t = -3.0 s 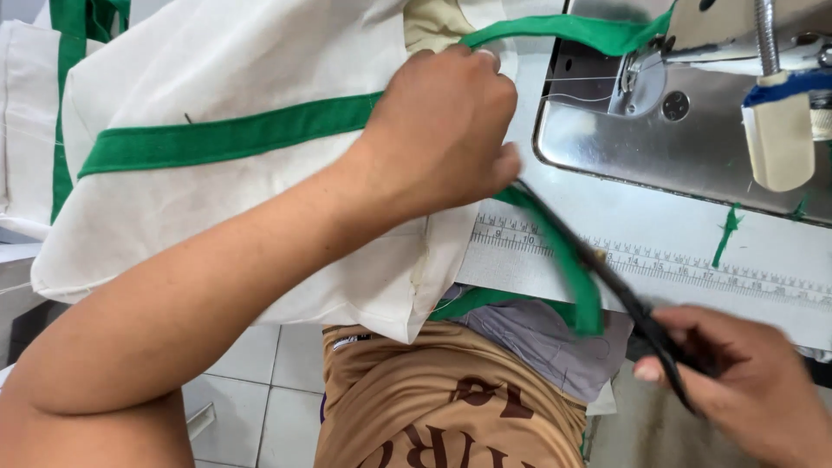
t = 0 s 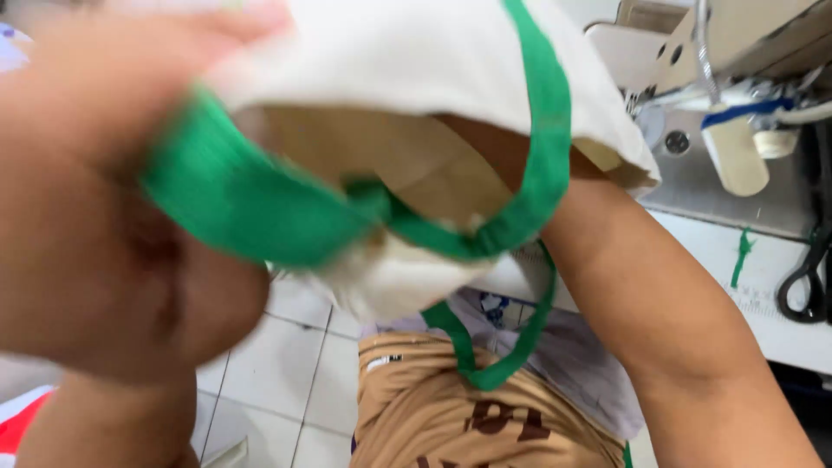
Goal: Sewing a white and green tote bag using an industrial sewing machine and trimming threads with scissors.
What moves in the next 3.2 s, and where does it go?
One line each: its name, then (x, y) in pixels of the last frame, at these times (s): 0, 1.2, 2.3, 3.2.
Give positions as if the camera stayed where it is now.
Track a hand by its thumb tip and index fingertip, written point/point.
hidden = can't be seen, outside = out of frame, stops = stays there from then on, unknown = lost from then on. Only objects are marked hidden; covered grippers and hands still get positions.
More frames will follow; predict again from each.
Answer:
white tote bag with green handles: (429, 130) (386, 97) (406, 98) (401, 122)
left hand: (204, 138)/(207, 111) (327, 131)/(338, 124) (289, 77)/(299, 82) (346, 183)/(341, 154)
right hand: (433, 74)/(410, 35) (477, 109)/(475, 70) (406, 207)/(392, 131) (502, 129)/(505, 136)

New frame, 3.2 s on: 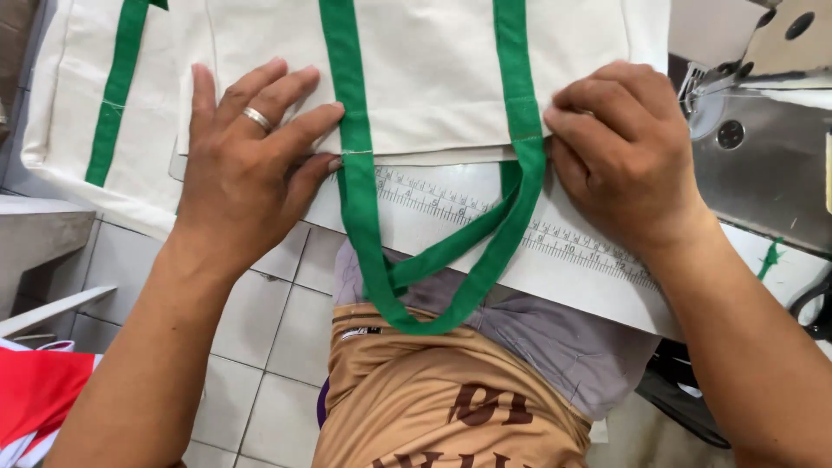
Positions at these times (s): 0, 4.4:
white tote bag with green handles: (422, 78) (354, 107)
left hand: (341, 147)/(338, 110) (518, 96)/(497, 109)
right hand: (551, 105)/(552, 115) (634, 179)/(631, 166)

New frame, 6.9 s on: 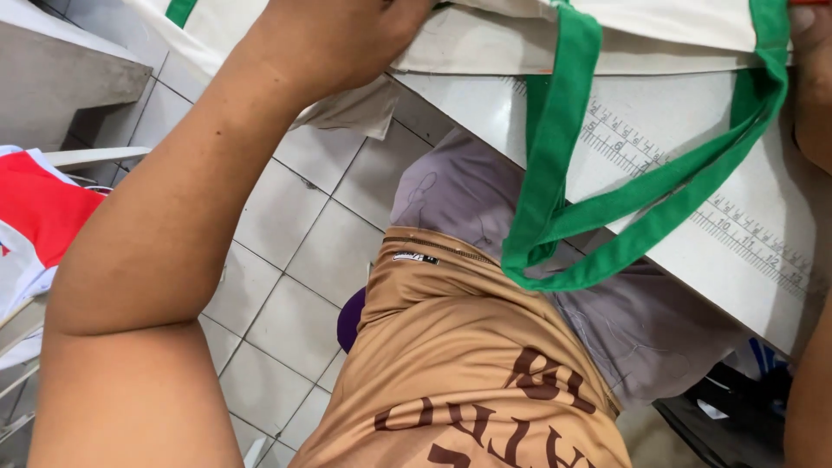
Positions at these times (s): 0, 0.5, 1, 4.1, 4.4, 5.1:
white tote bag with green handles: hidden (566, 17) (624, 3) (757, 73) (752, 80) (688, 103)

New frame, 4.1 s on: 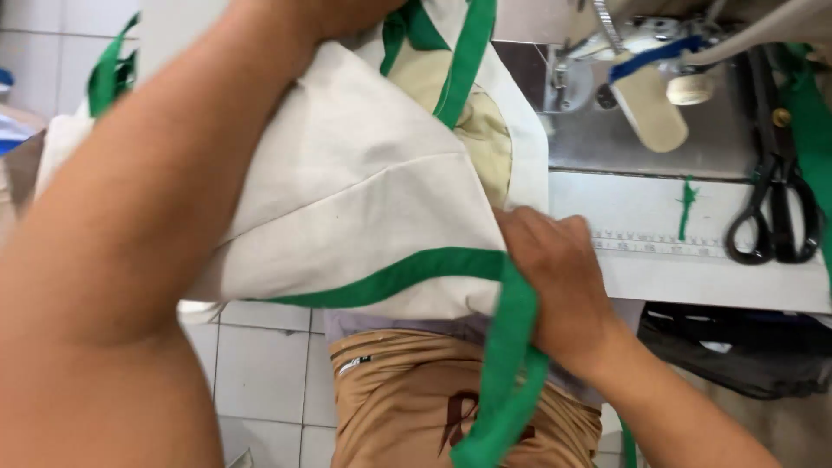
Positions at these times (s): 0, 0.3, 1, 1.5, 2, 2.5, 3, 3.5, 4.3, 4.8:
white tote bag with green handles: (370, 189) (384, 185) (400, 192) (426, 167) (317, 150) (332, 166) (349, 188) (340, 199) (366, 192) (371, 180)
left hand: (160, 82)/(150, 67) (487, 130)/(455, 102) (500, 202)/(557, 43) unknown
right hand: (488, 277)/(484, 239) (508, 267)/(504, 219) (559, 220)/(546, 198) (565, 179)/(556, 159) (551, 232)/(556, 203) (550, 301)/(525, 307) (559, 244)/(566, 245) (522, 239)/(545, 229) (553, 244)/(556, 225) (531, 263)/(526, 234)

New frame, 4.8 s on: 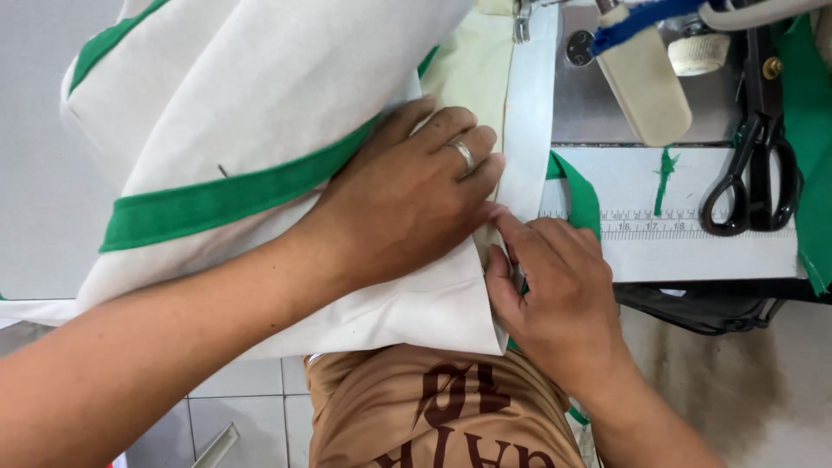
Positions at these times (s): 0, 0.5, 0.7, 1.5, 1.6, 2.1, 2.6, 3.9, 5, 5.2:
white tote bag with green handles: (299, 162) (299, 150) (293, 152) (296, 158) (292, 159) (298, 158) (306, 160) (310, 165) (346, 179) (346, 179)
green fabric piece: (809, 137) (809, 137) (809, 137) (809, 137) (809, 137) (809, 137) (809, 137) (809, 137) outside (665, 312)
left hand: (500, 196)/(481, 170) (498, 188)/(493, 156) (496, 125)/(496, 140) (504, 202)/(495, 168) (508, 205)/(501, 162) (510, 196)/(500, 164) (513, 196)/(507, 155) (502, 179)/(500, 127) (685, 385)/(692, 306) outside
right hand: (503, 248)/(495, 216) (520, 249)/(506, 224) (516, 249)/(501, 222) (491, 255)/(489, 233) (496, 255)/(488, 232) (512, 182)/(523, 124) (518, 191)/(540, 77) (702, 212)/(731, 161) outside (774, 430)/(714, 398)

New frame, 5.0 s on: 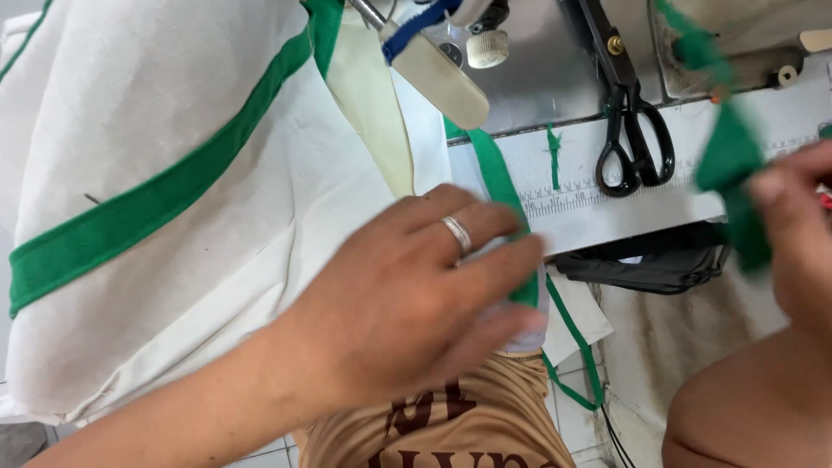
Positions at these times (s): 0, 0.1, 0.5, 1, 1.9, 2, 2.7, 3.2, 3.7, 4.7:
white tote bag with green handles: (221, 195) (221, 195) (221, 195) (221, 195) (197, 195) (192, 196) (195, 202) (192, 205) (199, 214) (188, 224)
green fabric piece: (728, 153) (560, 267) (507, 285) (436, 246) (393, 254) (399, 256) (416, 253) (414, 254) (419, 244) (413, 233)
left hand: (544, 318)/(536, 248) (626, 426)/(639, 254) (483, 376)/(473, 386) (430, 226)/(420, 221) (353, 156)/(337, 189) (357, 154)/(350, 178) (362, 128)/(380, 103) (374, 134)/(367, 136) (381, 113)/(377, 116) (385, 123)/(359, 134)
right hand: (752, 184)/(755, 187) (660, 349)/(616, 335) (543, 262)/(519, 220) (465, 209)/(462, 143) (406, 182)/(441, 170) (412, 186)/(440, 168) (458, 156)/(446, 148) (457, 156)/(447, 148) (454, 156)/(445, 149) (444, 170)/(436, 153)

